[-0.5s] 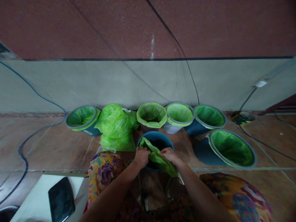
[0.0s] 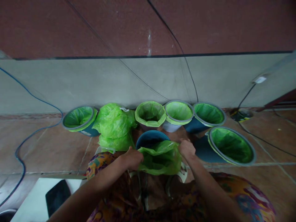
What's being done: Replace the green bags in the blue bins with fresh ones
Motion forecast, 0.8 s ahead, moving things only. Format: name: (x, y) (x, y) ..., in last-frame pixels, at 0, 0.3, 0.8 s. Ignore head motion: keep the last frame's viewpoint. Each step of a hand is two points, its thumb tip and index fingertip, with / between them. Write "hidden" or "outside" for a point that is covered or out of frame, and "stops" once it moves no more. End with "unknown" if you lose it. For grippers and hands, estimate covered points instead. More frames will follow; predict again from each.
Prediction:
left hand: (140, 161)/(143, 161) (151, 154)/(153, 150) (141, 138)/(141, 137)
right hand: (177, 144)/(177, 142) (159, 153)/(154, 150) (165, 139)/(163, 139)

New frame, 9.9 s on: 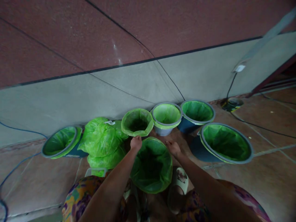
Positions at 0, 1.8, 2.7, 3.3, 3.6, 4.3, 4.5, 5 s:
grey plastic bin rim ring: (166, 115) hidden (154, 167) (147, 172) (147, 168) (150, 151) (150, 155) (150, 153)
left hand: (140, 136)/(142, 140) (127, 149)/(127, 146) (135, 172)/(137, 173) (133, 193)/(132, 196) (136, 191)/(133, 193) (137, 180)/(136, 184) (134, 182)/(137, 181) (134, 184)/(137, 180)

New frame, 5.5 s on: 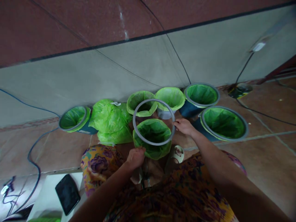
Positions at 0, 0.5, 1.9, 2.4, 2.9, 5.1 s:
grey plastic bin rim ring: (154, 122) (154, 121) (153, 121) (153, 120) (155, 120) (169, 97)
left hand: (143, 157)/(145, 153) (151, 159)/(153, 157) (156, 160)/(158, 157) (156, 161)/(157, 153) (162, 158)/(161, 150) unknown
right hand: (173, 123)/(176, 128) (174, 122)/(177, 127) (173, 122)/(176, 127) (174, 121)/(176, 127) (174, 120)/(177, 126) (189, 107)/(190, 115)

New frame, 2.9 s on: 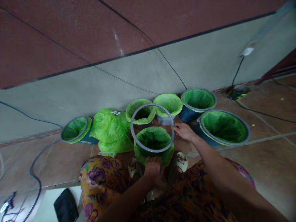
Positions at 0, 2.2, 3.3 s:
grey plastic bin rim ring: (153, 128) (165, 104) (154, 147)
right hand: (172, 127)/(175, 133) (185, 113)/(187, 121) (170, 139)/(172, 141)

